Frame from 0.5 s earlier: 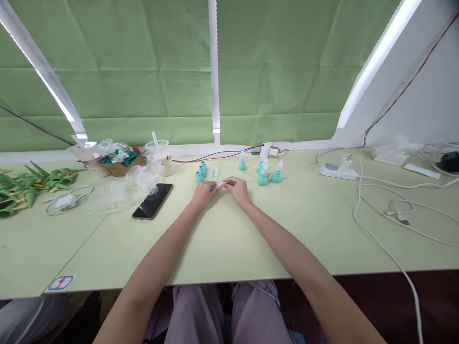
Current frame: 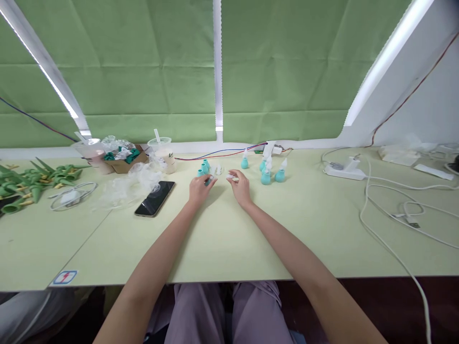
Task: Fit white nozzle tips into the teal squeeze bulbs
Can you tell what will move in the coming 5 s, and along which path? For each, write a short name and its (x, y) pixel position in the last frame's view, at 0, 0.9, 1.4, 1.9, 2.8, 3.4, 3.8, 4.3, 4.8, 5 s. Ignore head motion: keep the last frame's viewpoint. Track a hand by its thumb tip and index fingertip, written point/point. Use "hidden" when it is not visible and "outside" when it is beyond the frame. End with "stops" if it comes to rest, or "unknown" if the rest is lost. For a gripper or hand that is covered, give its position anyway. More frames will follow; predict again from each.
teal squeeze bulb: (207, 182) (201, 182) stops
white nozzle tip: (232, 178) (227, 181) (226, 183) (220, 183) stops
left hand: (215, 179)/(212, 179) (201, 174)/(198, 172) (203, 173)/(196, 167) (221, 184)/(221, 182) (221, 183)/(221, 182) (221, 183)/(222, 182) (221, 183)/(222, 183) (222, 184)/(223, 181) (219, 184)/(218, 186) (217, 185)/(219, 186)
right hand: (229, 178)/(227, 173) (225, 181)/(224, 180) (224, 180)/(223, 180) (220, 183)/(222, 182) (222, 181)/(220, 181) (224, 181)/(222, 181) (223, 181)/(223, 181) (224, 180)/(225, 181) (230, 172)/(229, 174) (224, 170)/(223, 172)

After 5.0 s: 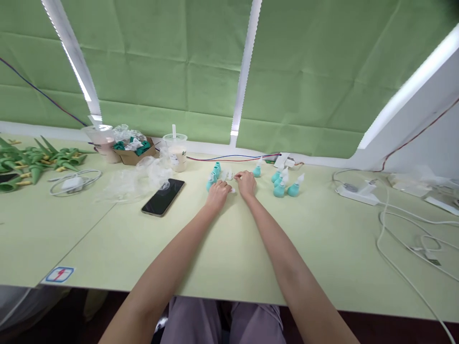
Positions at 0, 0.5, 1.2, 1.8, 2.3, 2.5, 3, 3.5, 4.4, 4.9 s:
teal squeeze bulb: (209, 185) (209, 185) (209, 185) (209, 184) (209, 183) (209, 183) (213, 180) (216, 180) (228, 189) (227, 189)
white nozzle tip: (232, 190) (233, 192) (232, 191) (228, 183) (230, 179) (231, 179) (230, 178) hidden hidden hidden
white nozzle collar: hidden hidden hidden hidden hidden hidden (217, 174) (222, 174) (234, 187) (234, 187)
left hand: (230, 189)/(230, 191) (233, 191)/(230, 192) (231, 189)/(229, 190) (226, 180)/(221, 175) (213, 184)/(206, 180) (211, 182)/(207, 180) (216, 179)/(213, 178) (219, 179)/(216, 179) (231, 190)/(230, 186) (231, 190)/(231, 188)
right hand: (237, 175)/(235, 177) (236, 176)/(235, 176) (240, 171)/(236, 169) (230, 180)/(227, 180) (230, 180)/(230, 179) (231, 180)/(230, 179) (231, 180)/(230, 178) (231, 178)/(231, 176) (235, 185)/(234, 185) (237, 186)/(237, 187)

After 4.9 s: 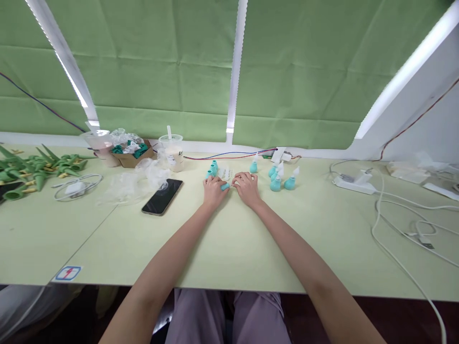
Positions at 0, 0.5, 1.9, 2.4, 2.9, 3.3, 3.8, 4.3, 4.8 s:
teal squeeze bulb: (224, 186) (226, 186) (220, 180) (225, 184) (228, 184) (229, 183) (228, 187) (208, 178) (209, 179)
white nozzle collar: (231, 184) (232, 183) (226, 174) (230, 181) (234, 181) (236, 181) (255, 172) (237, 183) (236, 183)
left hand: (228, 187)/(228, 185) (230, 187)/(229, 184) (225, 179)/(222, 176) (228, 183)/(227, 180) (230, 187)/(230, 182) (232, 185)/(230, 183) (231, 184)/(230, 185) (211, 177)/(209, 175) (212, 179)/(209, 177)
right hand: (233, 183)/(234, 184) (237, 180)/(235, 182) (236, 173)/(235, 175) (231, 176)/(228, 178) (233, 183)/(233, 179) (236, 180)/(233, 178) (253, 173)/(252, 170) (238, 184)/(237, 180) (236, 186)/(234, 181)

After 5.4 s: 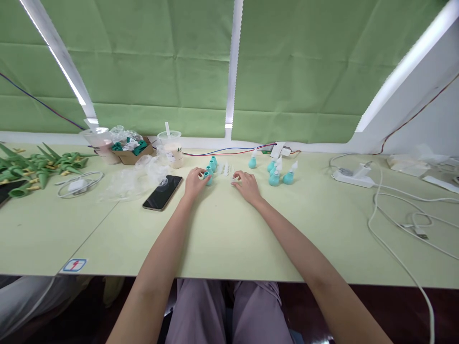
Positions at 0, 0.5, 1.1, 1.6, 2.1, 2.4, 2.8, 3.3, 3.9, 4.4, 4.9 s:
white nozzle collar: (234, 179) (233, 180) (228, 174) (222, 172) (222, 173) (222, 173) hidden hidden hidden hidden hidden
left hand: (210, 176)/(207, 175) (212, 176)/(209, 169) (190, 169)/(192, 166) (192, 170)/(196, 169) (194, 171)/(198, 170) (194, 171)/(198, 170) (195, 171)/(199, 170) (196, 171)/(200, 170) stops
right hand: (234, 182)/(233, 178) (233, 183)/(232, 178) (228, 173)/(227, 171) (218, 171)/(218, 170) (219, 172)/(219, 173) (218, 172)/(218, 172) (225, 172)/(224, 171) (221, 176)/(217, 171) (218, 177)/(217, 171) (222, 177)/(215, 174) (217, 181)/(218, 181)

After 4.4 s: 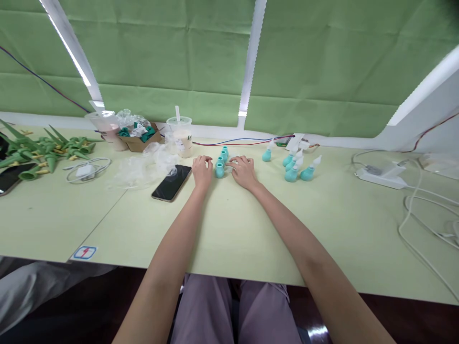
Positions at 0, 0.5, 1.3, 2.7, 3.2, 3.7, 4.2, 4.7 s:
teal squeeze bulb: (267, 156) (267, 156) (267, 156) (267, 156) (266, 155) (257, 157) (241, 178) (229, 167)
white nozzle tip: (270, 145) (270, 145) (270, 145) (270, 145) (270, 148) (270, 153) (251, 175) (266, 170)
left hand: (209, 161)/(213, 161) (209, 162)/(213, 161) (209, 162)/(213, 162) (210, 162)/(214, 163) (209, 162)/(213, 162) (215, 157)/(214, 150) (248, 177)/(249, 173) (239, 163)/(236, 160)
right hand: (235, 169)/(226, 165) (229, 173)/(230, 173) (233, 176)/(232, 172) (233, 162)/(230, 156) (271, 143)/(268, 141) (266, 154)/(262, 151) (254, 174)/(249, 172) (264, 171)/(260, 165)

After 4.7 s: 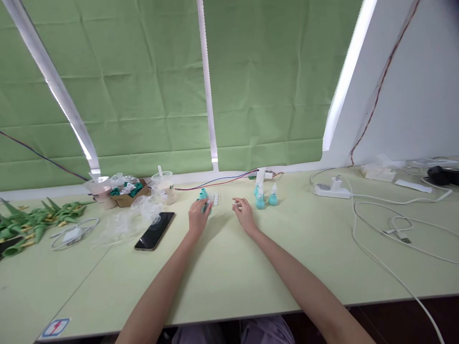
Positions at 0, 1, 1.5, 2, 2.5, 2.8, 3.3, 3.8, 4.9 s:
teal squeeze bulb: (204, 207) (187, 210) stops
white nozzle tip: (236, 204) (230, 210) (232, 209) (224, 212) stops
left hand: (210, 202)/(210, 200) (187, 205)/(185, 202) (210, 204)/(211, 200) (221, 212)/(225, 214) (222, 212)/(224, 217) (223, 212)/(225, 219) (223, 211)/(223, 219) (223, 211)/(224, 218) (224, 212)/(224, 214)
right hand: (234, 205)/(231, 201) (230, 210)/(230, 208) (229, 209)/(230, 207) (224, 211)/(227, 210) (227, 209)/(225, 208) (225, 210)/(225, 209) (225, 209)/(224, 205) stops

